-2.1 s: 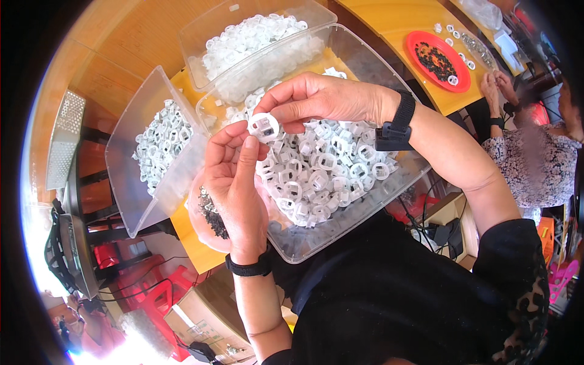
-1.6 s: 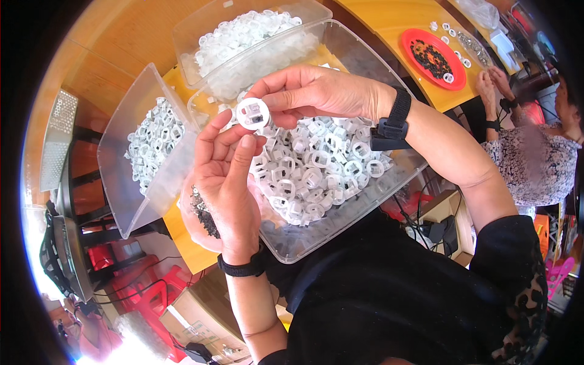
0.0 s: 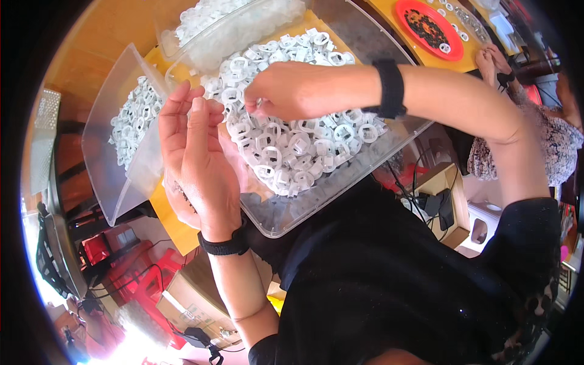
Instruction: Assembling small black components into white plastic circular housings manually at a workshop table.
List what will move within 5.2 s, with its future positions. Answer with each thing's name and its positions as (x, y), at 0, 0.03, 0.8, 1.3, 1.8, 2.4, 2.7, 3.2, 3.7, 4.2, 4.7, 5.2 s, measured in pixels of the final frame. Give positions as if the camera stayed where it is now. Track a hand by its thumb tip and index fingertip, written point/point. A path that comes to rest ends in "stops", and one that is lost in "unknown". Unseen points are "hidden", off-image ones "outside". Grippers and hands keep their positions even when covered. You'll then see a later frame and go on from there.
white round plastic housing: hidden hidden hidden (212, 74) (211, 84) (210, 85) (216, 77) (219, 77) (203, 104) (202, 120) stops
white round plastic housing: hidden hidden hidden hidden hidden hidden hidden hidden hidden (230, 77) (212, 76) (214, 78)
left hand: (198, 104)/(187, 87) (197, 104)/(187, 86) (201, 102)/(191, 83) (207, 101)/(194, 87) (207, 103)/(191, 85) (203, 104)/(192, 87) (213, 98)/(203, 84) (215, 99)/(206, 84) (200, 96)/(201, 82) (184, 102)/(200, 95) (194, 99)/(199, 90) (200, 98)/(204, 91)
right hand: (263, 114)/(256, 108) (259, 113)/(251, 107) (253, 133)/(234, 126) (222, 67)/(224, 76) (224, 76)/(226, 87) (222, 75)/(223, 86) (223, 59)/(222, 73) (225, 57)/(226, 75) (230, 73)/(233, 73) (239, 83)/(234, 73) (224, 75)/(206, 75) (227, 75)/(205, 75)

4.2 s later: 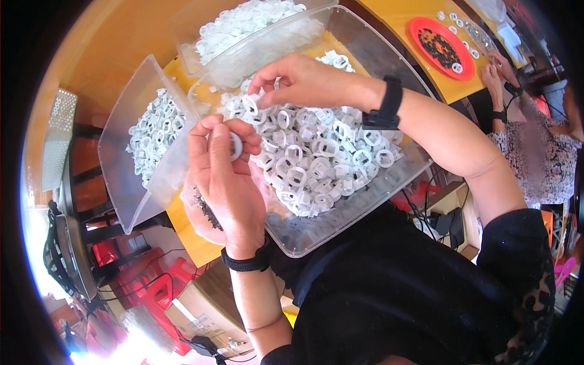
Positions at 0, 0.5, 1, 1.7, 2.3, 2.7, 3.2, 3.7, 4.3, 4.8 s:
white round plastic housing: (254, 101) (240, 103) (241, 105) (237, 112) (237, 129) (223, 132) (239, 133) (252, 137) (270, 141) (261, 140)
white round plastic housing: hidden hidden hidden hidden hidden hidden (256, 90) (264, 100) (274, 103) (262, 100)
left hand: (212, 127)/(227, 121) (222, 125)/(226, 116) (229, 125)/(231, 117) (214, 127)/(227, 120) (221, 121)/(231, 104) (208, 123)/(228, 114) (240, 115)/(230, 101) (250, 117)/(251, 112) (272, 120)/(278, 121) (256, 119)/(268, 120)
right hand: (263, 108)/(257, 98) (252, 104)/(233, 101) (254, 103)/(231, 101) (253, 116)/(238, 108) (255, 128)/(235, 115) (285, 116)/(297, 109) (269, 82)/(278, 84) (262, 87)/(272, 82) (256, 92)/(264, 95) (261, 84)/(248, 92)

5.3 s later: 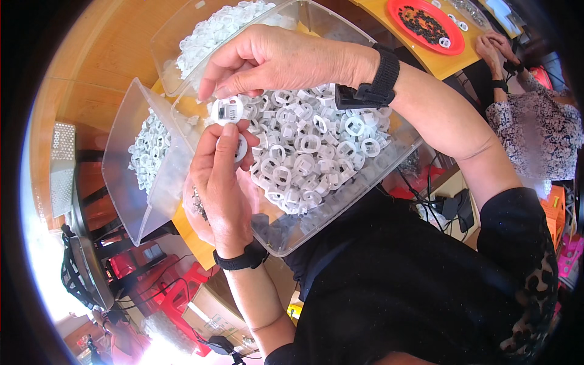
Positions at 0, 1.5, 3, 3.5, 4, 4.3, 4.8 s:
white round plastic housing: (227, 110) (229, 122) (229, 123) (229, 123) (225, 124) (237, 143) hidden
white round plastic housing: hidden (217, 95) (206, 84) (206, 84) (223, 98) (222, 120) (125, 161)
left hand: (227, 130)/(238, 124) (226, 124)/(223, 111) (226, 127)/(226, 108) (225, 126)/(223, 108) (219, 128)/(219, 110) (221, 125)/(224, 111) (126, 166)/(134, 149)
right hand: (219, 97)/(211, 101) (225, 93)/(235, 95) (221, 78)/(230, 85) (220, 74)/(226, 85) (232, 89)/(244, 94) (239, 117)/(251, 109) (253, 92)/(255, 85)

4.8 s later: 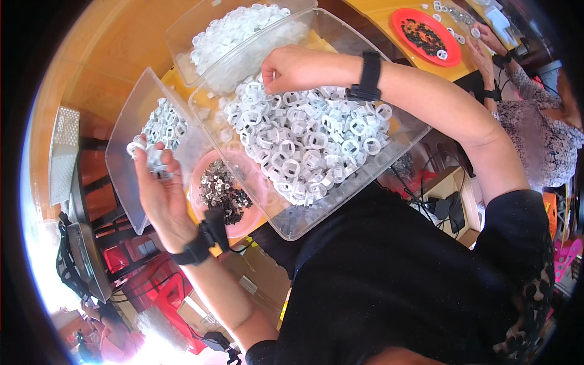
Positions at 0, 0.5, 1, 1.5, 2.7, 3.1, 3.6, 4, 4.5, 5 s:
white round plastic housing: hidden hidden (227, 102) (231, 98) (239, 99) (218, 110) (217, 127) (215, 132) (226, 126) (228, 132)
white round plastic housing: hidden hidden hidden hidden hidden hidden hidden (252, 97) (234, 92) (227, 98)
left hand: (137, 154)/(145, 139) (137, 139)/(143, 134) (222, 111)/(216, 101) (223, 113)/(225, 109) (236, 111)/(239, 108) (216, 112)/(218, 104) (213, 119)/(213, 111) (212, 114)/(218, 109) (229, 107)/(228, 99) (223, 108)/(233, 99)
right hand: (265, 92)/(267, 86) (262, 105)/(249, 99) (237, 102)/(223, 101) (237, 89)/(223, 98) (238, 89)/(231, 106) (253, 80)/(241, 79) (263, 117)/(252, 109) (254, 108)/(252, 92) (242, 110)/(240, 93) (244, 105)/(220, 90)

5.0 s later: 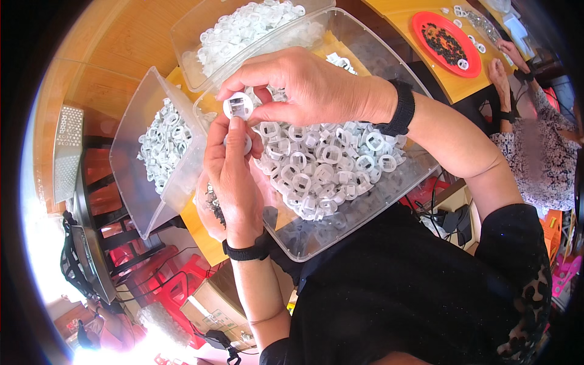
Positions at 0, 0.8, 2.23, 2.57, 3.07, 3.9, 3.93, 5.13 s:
white round plastic housing: (239, 144) (246, 143) (246, 154) hidden hidden hidden hidden hidden
white round plastic housing: (238, 107) (247, 104) (230, 145) (236, 142) (237, 140) (241, 143) (241, 143) (230, 143)
white round plastic housing: hidden hidden (271, 110) (256, 93) (251, 97) (255, 102) (254, 102) (231, 121)
left hand: (234, 119)/(245, 107) (245, 115)/(256, 108) (230, 118)/(242, 108) (244, 118)/(245, 108) (245, 117)/(248, 111) (248, 118)/(253, 113) (248, 118)/(253, 113) (225, 115)/(236, 106)
right hand: (257, 115)/(230, 98) (264, 116)/(231, 107) (277, 104)/(278, 102) (262, 85)/(265, 86) (260, 87)/(258, 88) (258, 93)/(257, 90) (258, 93)/(257, 90) (271, 89)/(266, 86)

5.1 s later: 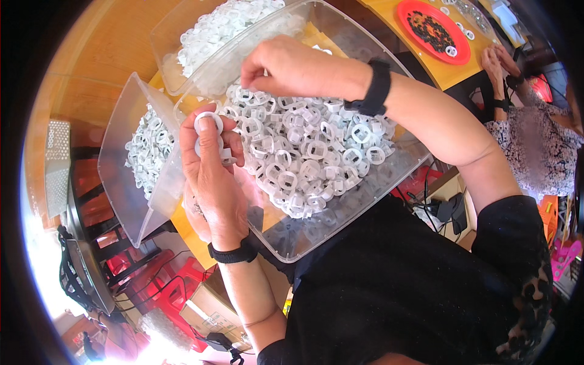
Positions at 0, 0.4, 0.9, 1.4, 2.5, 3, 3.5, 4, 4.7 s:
white round plastic housing: (208, 124) (218, 143) (230, 143) (227, 146) (232, 148) (234, 149) (237, 148) (129, 176) hidden
white round plastic housing: hidden hidden (225, 102) (221, 109) (225, 103) (223, 104) (227, 106) (115, 157) hidden
left hand: (201, 118)/(213, 108) (201, 117)/(222, 121) (216, 117)/(220, 113) (213, 122)/(217, 122) (218, 120)/(224, 122) (222, 121)/(227, 125) (222, 121)/(231, 124) (115, 167)/(121, 157) (175, 114)/(180, 97)
right hand: (248, 87)/(244, 84) (273, 100)/(270, 102) (241, 94)/(226, 99) (237, 124)/(208, 105) (242, 109)/(204, 102) (233, 107)/(209, 99) (237, 104)/(212, 102) (267, 84)/(252, 78) (234, 79)/(229, 76)

